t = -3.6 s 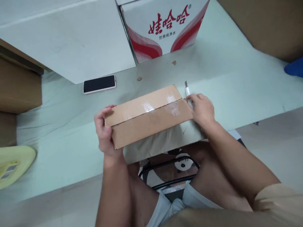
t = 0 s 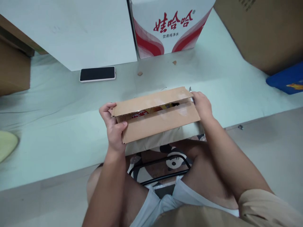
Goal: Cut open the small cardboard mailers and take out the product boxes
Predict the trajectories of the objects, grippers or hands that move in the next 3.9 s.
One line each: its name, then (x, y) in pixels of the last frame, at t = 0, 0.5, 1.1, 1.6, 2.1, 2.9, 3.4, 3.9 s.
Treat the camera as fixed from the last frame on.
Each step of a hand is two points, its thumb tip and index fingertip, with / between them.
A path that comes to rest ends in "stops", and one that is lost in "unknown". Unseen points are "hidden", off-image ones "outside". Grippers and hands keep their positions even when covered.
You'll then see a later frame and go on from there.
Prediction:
small plain cardboard mailer: (156, 115) (156, 117) (155, 126) (152, 129) (147, 123) (151, 122) (158, 76) (168, 68)
white utility knife: (192, 95) (188, 102) stops
yellow snack box: (151, 112) (151, 112) (151, 112) (151, 112) (151, 112) (160, 104) (51, 188) hidden
left hand: (127, 124)/(113, 107) (119, 118)/(107, 110) (127, 129)/(138, 125) (85, 122)/(97, 135) unknown
right hand: (190, 103)/(186, 98) (203, 111)/(197, 112) (202, 128)/(174, 128) (203, 135)/(194, 126) (184, 132)/(184, 123) (173, 137)/(180, 112) (167, 101)/(177, 81) (154, 126)/(153, 109)

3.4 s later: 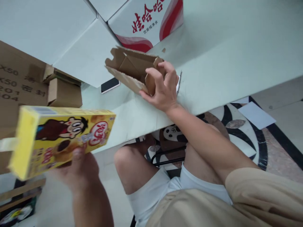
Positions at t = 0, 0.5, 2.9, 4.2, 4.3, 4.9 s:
small plain cardboard mailer: (136, 73) (145, 61) (145, 61) (140, 62) (139, 62) (81, 94)
yellow snack box: (64, 139) hidden (200, 65) (161, 18) stops
right hand: (140, 92)/(142, 73) (134, 114)/(132, 101) (214, 74)/(242, 50) unknown

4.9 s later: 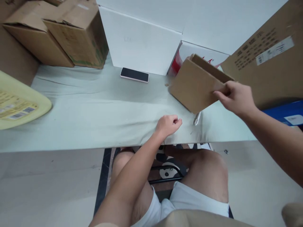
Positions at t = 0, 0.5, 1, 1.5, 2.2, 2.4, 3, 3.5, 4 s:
small plain cardboard mailer: (199, 83) (240, 91) (230, 73) (215, 70) (215, 70) (215, 70) (215, 70) (215, 70) hidden
taped cardboard mailer with green print: (80, 33) (80, 33) (80, 33) (80, 33) (80, 33) (80, 39) (88, 54) (168, 110) (157, 112)
left hand: (180, 120)/(174, 126) (181, 120)/(175, 126) (183, 118)/(176, 123) (183, 118)/(178, 124) (164, 113)/(158, 120) (158, 112)/(150, 118) (137, 107)/(135, 115) (119, 103)/(121, 92) (133, 102)/(132, 87)
right hand: (215, 94)/(224, 95) (247, 101)/(253, 101) (236, 80)/(239, 79) (205, 88)/(204, 79) (110, 67)/(98, 57) (73, 45)/(66, 34) (98, 68)/(84, 52) (196, 110)/(190, 98) (201, 108)/(193, 97)

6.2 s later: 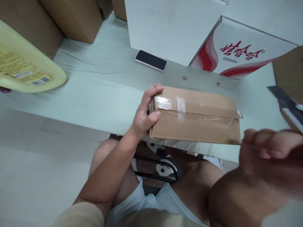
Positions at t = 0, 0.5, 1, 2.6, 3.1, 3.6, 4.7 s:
white utility knife: hidden (242, 134) (241, 141) hidden hidden hidden hidden
taped cardboard mailer with green print: (195, 116) (193, 112) (193, 113) (198, 118) (192, 118) (197, 115) (211, 121)
left hand: (162, 120)/(164, 91) (161, 119)/(163, 92) (161, 120)/(162, 92) (162, 115)/(160, 89) (161, 113)/(159, 88) (161, 108)/(160, 85) (164, 101)/(151, 95)

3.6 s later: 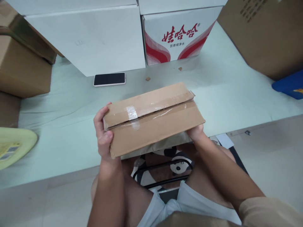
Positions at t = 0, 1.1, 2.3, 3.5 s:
taped cardboard mailer with green print: (152, 120) (158, 125) (162, 146) (162, 129)
left hand: (113, 133)/(106, 110) (103, 130)/(99, 125) (102, 161)/(133, 147) (48, 184)/(103, 155)
right hand: (193, 113)/(182, 100) (194, 114)/(202, 111) (180, 141)/(165, 138) (247, 133)/(219, 140)

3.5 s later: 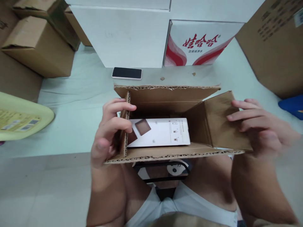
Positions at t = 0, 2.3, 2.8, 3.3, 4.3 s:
taped cardboard mailer with green print: (173, 125) (83, 85) stops
white Su-per Meal box: (159, 132) (188, 92) (186, 122) (171, 100) hidden
right hand: (264, 129)/(235, 135) (196, 113)/(195, 108) (208, 115)/(204, 109) (200, 113)/(189, 107) unknown

